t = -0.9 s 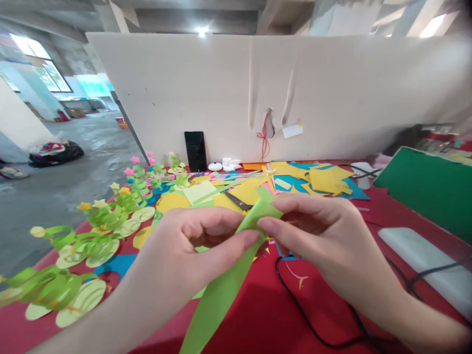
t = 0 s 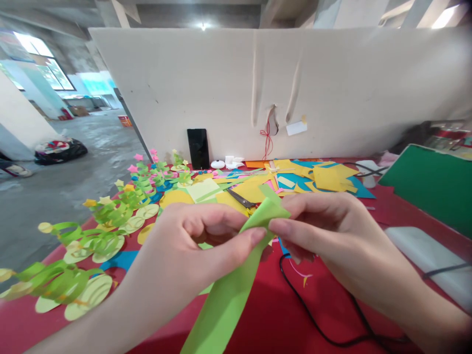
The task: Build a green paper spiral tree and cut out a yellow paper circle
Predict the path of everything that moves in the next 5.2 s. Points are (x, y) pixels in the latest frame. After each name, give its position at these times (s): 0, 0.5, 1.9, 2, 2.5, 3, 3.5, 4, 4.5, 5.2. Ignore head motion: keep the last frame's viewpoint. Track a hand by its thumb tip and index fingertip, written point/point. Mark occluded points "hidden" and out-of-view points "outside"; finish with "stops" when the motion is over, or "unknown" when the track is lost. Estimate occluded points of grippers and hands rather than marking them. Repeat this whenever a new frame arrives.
long green paper strip: (235, 278) (230, 274) (231, 269) (233, 268) (224, 304) (210, 317) (229, 322) (221, 325) outside (254, 318)
left hand: (268, 233)/(276, 251) (266, 225)/(254, 251) (275, 219)/(276, 243) (274, 226)/(275, 250) (260, 278)/(253, 314) (241, 295)/(222, 326) (253, 299)/(246, 339) (246, 306)/(234, 347) (267, 319)/(251, 344) (249, 312)/(236, 353)
right hand: (270, 231)/(279, 246) (267, 223)/(275, 235) (290, 198)/(302, 202) (292, 197)/(302, 200) (286, 250)/(276, 250) (285, 271)/(289, 279) (253, 303)/(258, 312) (290, 253)/(282, 256) (278, 315)/(298, 341) (313, 285)/(320, 296)

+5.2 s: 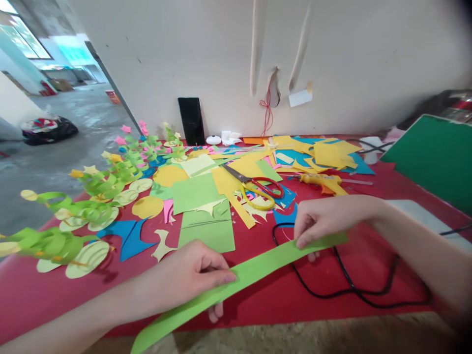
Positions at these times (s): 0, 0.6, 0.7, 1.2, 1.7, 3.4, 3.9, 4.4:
long green paper strip: (243, 275) (241, 273) (242, 270) (272, 250) (279, 253) (291, 256) (271, 247) (220, 242)
black power cord: (344, 273) (344, 273) (344, 273) (344, 273) (344, 273) (344, 273) (344, 273) (347, 258)
left hand: (239, 270)/(225, 303) (252, 266)/(238, 295) (252, 265)/(239, 291) (233, 259)/(224, 283) (250, 258)/(246, 284) (250, 255)/(255, 261) (203, 251)/(211, 248) (168, 252)/(171, 248)
right hand: (302, 248)/(308, 258) (253, 267)/(275, 276) (254, 265)/(277, 274) (283, 248)/(308, 259) (255, 259)/(270, 272) (268, 252)/(289, 270) unknown

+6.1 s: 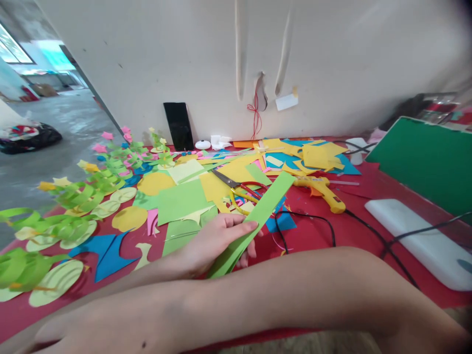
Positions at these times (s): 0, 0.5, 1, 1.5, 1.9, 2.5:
long green paper strip: (242, 241) (238, 246) (200, 243) (216, 236) (214, 247) (198, 266)
left hand: (261, 221)/(255, 240) (260, 226)/(254, 242) (220, 203)/(219, 218) (239, 232)/(237, 260) (231, 234)/(232, 247) (230, 237)/(230, 258)

